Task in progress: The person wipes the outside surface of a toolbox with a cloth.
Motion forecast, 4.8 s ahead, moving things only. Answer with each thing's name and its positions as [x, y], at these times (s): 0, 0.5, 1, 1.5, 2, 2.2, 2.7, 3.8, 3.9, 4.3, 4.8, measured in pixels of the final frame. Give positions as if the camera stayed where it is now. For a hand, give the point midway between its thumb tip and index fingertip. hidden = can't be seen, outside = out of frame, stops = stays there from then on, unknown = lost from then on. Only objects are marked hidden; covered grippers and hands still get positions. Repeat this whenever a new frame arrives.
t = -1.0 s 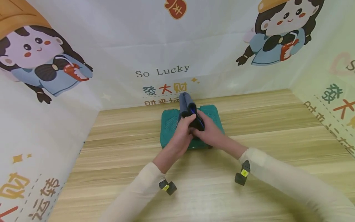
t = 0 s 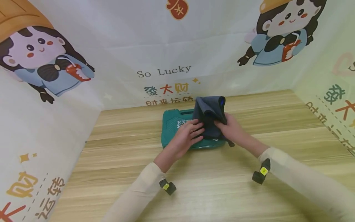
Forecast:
dark blue-gray cloth: [210, 118] [219, 112] [221, 112] [221, 112] [221, 112] [223, 110] [227, 107] [239, 97] [239, 97] [240, 99] [237, 102]
teal plastic toolbox: [192, 129] [192, 129] [194, 129] [194, 129] [195, 129] [194, 128] [189, 121] [185, 111] [185, 111] [184, 114] [183, 118]
left hand: [192, 121] [183, 110] [178, 102] [176, 104] [176, 105] [176, 105] [171, 98] [169, 93] [169, 94] [168, 99] [168, 103]
right hand: [208, 119] [217, 115] [219, 114] [219, 114] [220, 114] [221, 113] [223, 109] [235, 100] [235, 100] [235, 101] [231, 103]

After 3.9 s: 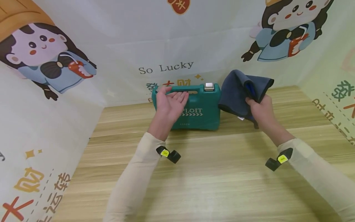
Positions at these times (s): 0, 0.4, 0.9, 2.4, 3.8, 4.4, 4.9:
dark blue-gray cloth: [242, 94] [243, 96] [241, 99] [239, 99] [238, 98] [234, 96] [219, 88]
teal plastic toolbox: [187, 109] [186, 111] [184, 115] [197, 129] [203, 127] stops
left hand: [171, 91] [170, 96] [170, 100] [188, 140] [194, 144] [206, 144] [171, 123]
right hand: [238, 97] [238, 98] [234, 100] [233, 101] [233, 100] [228, 98] [213, 93]

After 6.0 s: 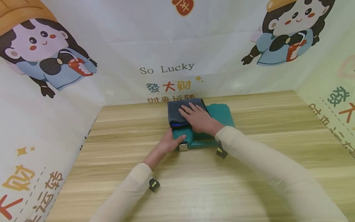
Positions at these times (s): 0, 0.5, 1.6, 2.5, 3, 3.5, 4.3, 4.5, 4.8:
dark blue-gray cloth: [187, 113] [197, 110] [223, 108] [222, 108] [220, 105] [203, 110] [185, 114] [185, 117] [183, 124]
right hand: [180, 117] [191, 112] [215, 110] [214, 112] [212, 109] [193, 116] [179, 120] [178, 123] [179, 129]

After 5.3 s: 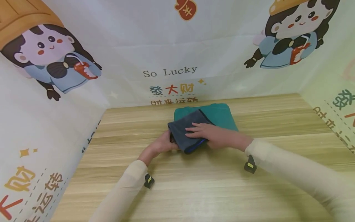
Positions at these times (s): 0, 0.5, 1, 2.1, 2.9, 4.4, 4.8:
dark blue-gray cloth: [190, 131] [205, 131] [210, 132] [227, 119] [214, 125] [200, 147] [218, 146]
right hand: [192, 134] [206, 134] [210, 134] [226, 120] [208, 126] [199, 151] [216, 149]

